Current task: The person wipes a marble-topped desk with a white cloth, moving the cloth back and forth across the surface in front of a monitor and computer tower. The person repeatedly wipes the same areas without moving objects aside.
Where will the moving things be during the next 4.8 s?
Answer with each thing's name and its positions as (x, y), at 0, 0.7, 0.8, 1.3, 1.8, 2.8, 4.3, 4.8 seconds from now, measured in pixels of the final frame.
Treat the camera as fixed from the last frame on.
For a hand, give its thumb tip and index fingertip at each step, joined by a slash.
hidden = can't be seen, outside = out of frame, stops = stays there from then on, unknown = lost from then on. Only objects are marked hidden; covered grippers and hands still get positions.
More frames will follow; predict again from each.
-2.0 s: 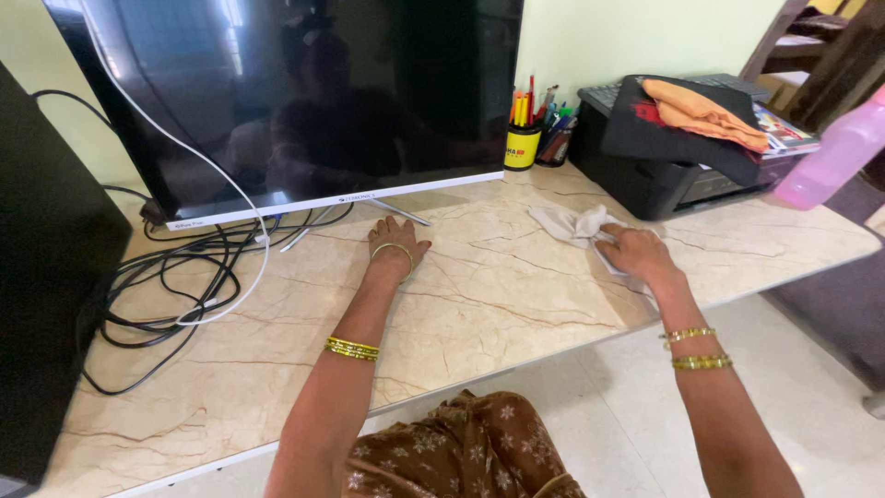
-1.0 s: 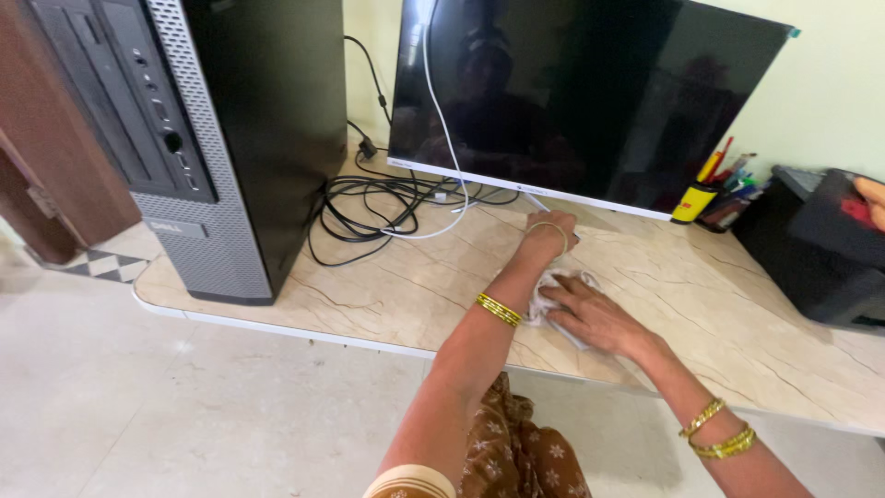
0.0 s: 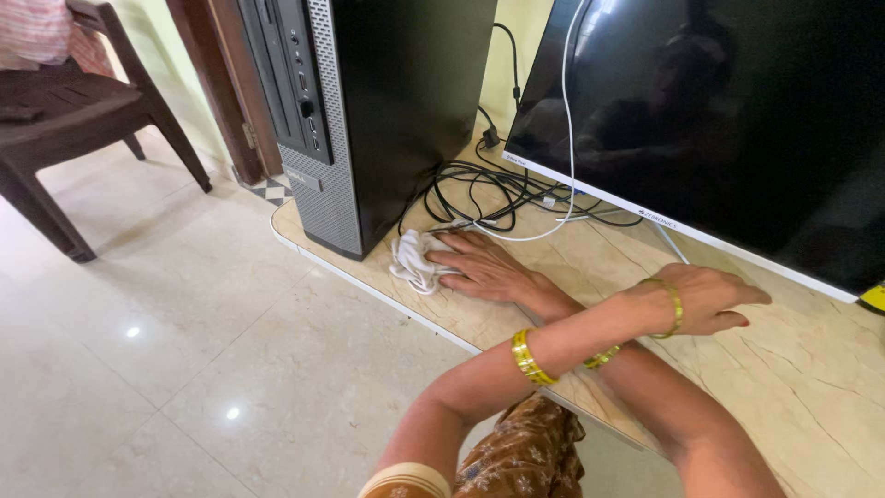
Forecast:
white cloth: (420, 260) (606, 389) (610, 404) (305, 312) (303, 255) hidden (449, 287) (575, 324)
left hand: (742, 323)/(769, 299) (593, 494)/(616, 479) (582, 485)/(601, 455) (298, 322)/(301, 301) (309, 239)/(302, 219) (319, 184)/(319, 175) (460, 272)/(447, 242) (601, 328)/(607, 294)
right hand: (443, 282)/(430, 254) (641, 413)/(615, 395) (639, 407)/(617, 389) (517, 380)/(490, 356) (532, 390)/(507, 369) (529, 384)/(505, 375) (639, 289)/(624, 272) (678, 275)/(665, 255)

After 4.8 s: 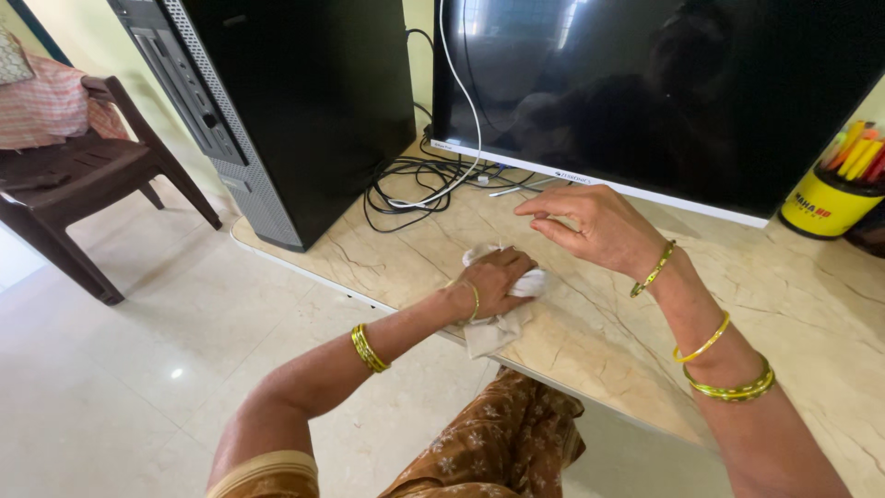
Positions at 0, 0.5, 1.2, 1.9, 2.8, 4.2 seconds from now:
white cloth: (501, 296) (524, 271) (590, 296) (658, 246) (633, 221) (754, 256)
left hand: (524, 297)/(527, 265) (552, 270)/(552, 235) (586, 224)/(603, 215) (579, 234)/(593, 222) stops
right hand: (534, 228)/(521, 212) (575, 203)/(561, 186) (571, 260)/(584, 265) (650, 256)/(664, 241) (632, 201)/(640, 196) (746, 259)/(744, 238)

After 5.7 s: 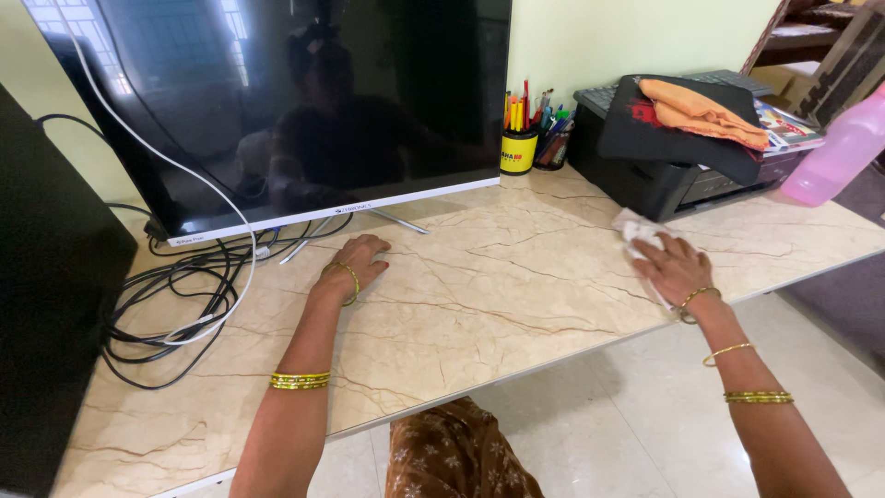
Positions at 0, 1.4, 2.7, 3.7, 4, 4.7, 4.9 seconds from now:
white cloth: (643, 242) (518, 204) (589, 294) (471, 319) (438, 303) (457, 258) (433, 267)
left hand: (384, 267)/(386, 247) (393, 268)/(390, 246) (391, 264)/(389, 244) (399, 265)/(393, 246) (425, 240)/(423, 231) (391, 195)/(398, 201) (385, 190)/(392, 195)
right hand: (635, 261)/(635, 243) (508, 205)/(502, 189) (584, 297)/(569, 276) (464, 353)/(455, 312) (446, 280)/(430, 263) (460, 216)/(451, 206) (449, 275)/(443, 264)

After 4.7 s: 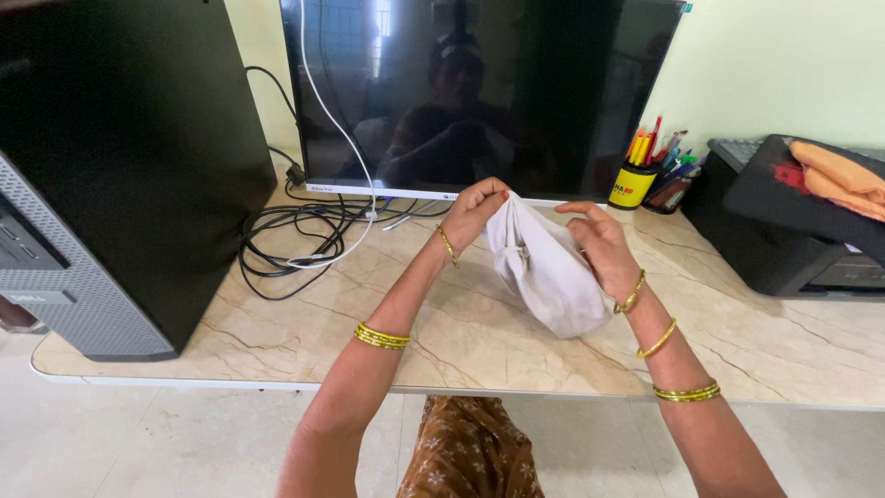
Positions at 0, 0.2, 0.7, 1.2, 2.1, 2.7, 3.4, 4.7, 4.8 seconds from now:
white cloth: (549, 270) (523, 272) (500, 313) (500, 289) (494, 217) (524, 226) (420, 249) (539, 329) (579, 337)
left hand: (506, 196)/(511, 203) (503, 190)/(507, 196) (512, 201)/(523, 216) (507, 306)/(502, 270) (522, 210)/(516, 202) (542, 242)/(536, 219) (419, 270)/(411, 241) (554, 375)/(553, 328) (584, 380)/(591, 338)
right hand: (564, 231)/(558, 220) (536, 284)/(532, 272) (559, 281)/(548, 272) (521, 297)/(504, 276) (573, 257)/(558, 244) (569, 248)/(557, 243) (570, 249)/(558, 245) (567, 257)/(555, 247) (568, 256)/(556, 246)

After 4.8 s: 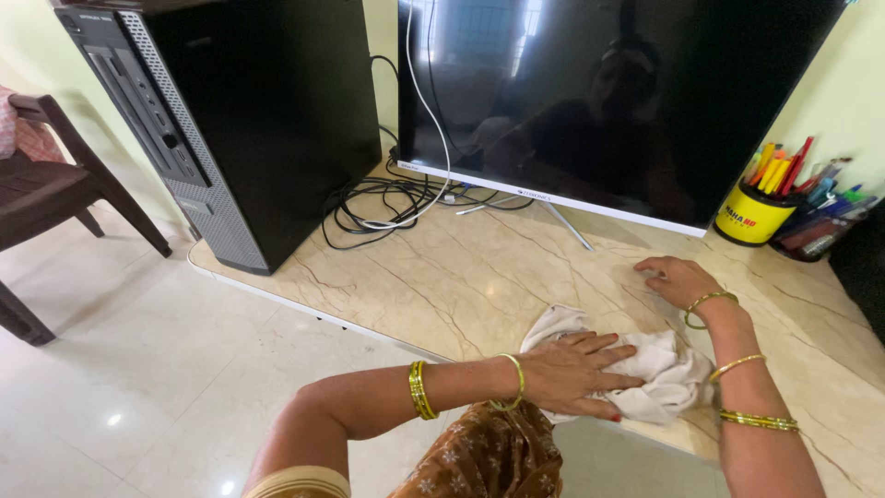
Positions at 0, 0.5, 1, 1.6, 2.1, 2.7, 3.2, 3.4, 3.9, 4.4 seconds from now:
white cloth: (622, 368) (526, 249) (661, 291) (764, 315) (719, 309) (507, 248) (369, 273) (338, 270) (468, 305) (439, 327)
left hand: (616, 416)/(643, 376) (540, 285)/(537, 249) (669, 302)/(666, 271) (801, 353)/(793, 302) (744, 365)/(741, 316) (507, 272)/(504, 240) (362, 296)/(359, 262) (332, 285)/(320, 255) (480, 351)/(488, 312) (433, 298)/(416, 244)
right hand: (650, 283)/(640, 270) (656, 280)/(644, 265) (696, 266)/(684, 257) (798, 290)/(787, 278) (768, 290)/(757, 272) (739, 289)/(732, 272) (718, 301)/(716, 288) (714, 304)/(712, 292) (699, 269)/(696, 257) (430, 347)/(436, 303)

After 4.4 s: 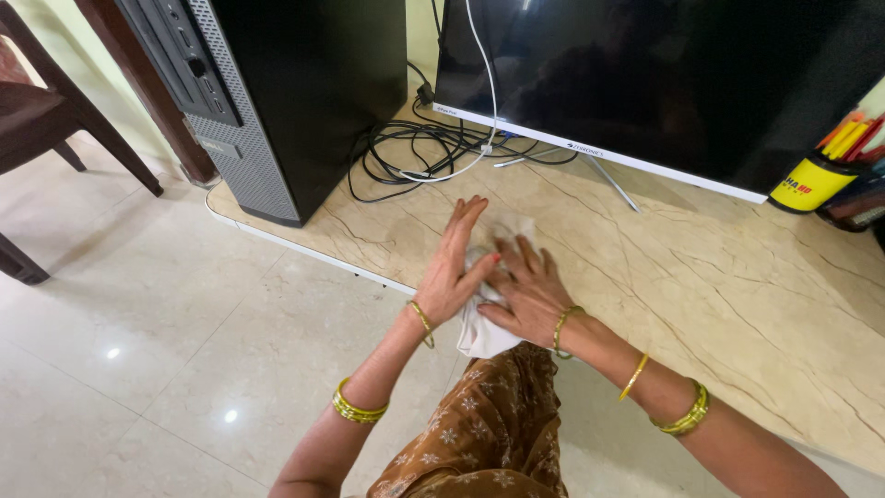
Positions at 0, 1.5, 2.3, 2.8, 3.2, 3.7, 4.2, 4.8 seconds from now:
white cloth: (491, 290) (665, 293) (649, 233) (802, 248) (841, 320) (619, 333) (710, 313) (422, 234)
left hand: (499, 262)/(482, 205) (521, 282)/(517, 244) (612, 254)/(612, 208) (606, 256)/(610, 213) (606, 254)/(610, 216) (604, 253)/(610, 219) (605, 242)/(606, 214) (604, 213)/(609, 191)
right hand: (483, 310)/(486, 266) (667, 312)/(667, 277) (657, 242)/(650, 222) (807, 262)/(814, 244) (829, 335)/(854, 316) (628, 361)/(621, 320) (701, 325)/(722, 298) (438, 264)/(422, 225)

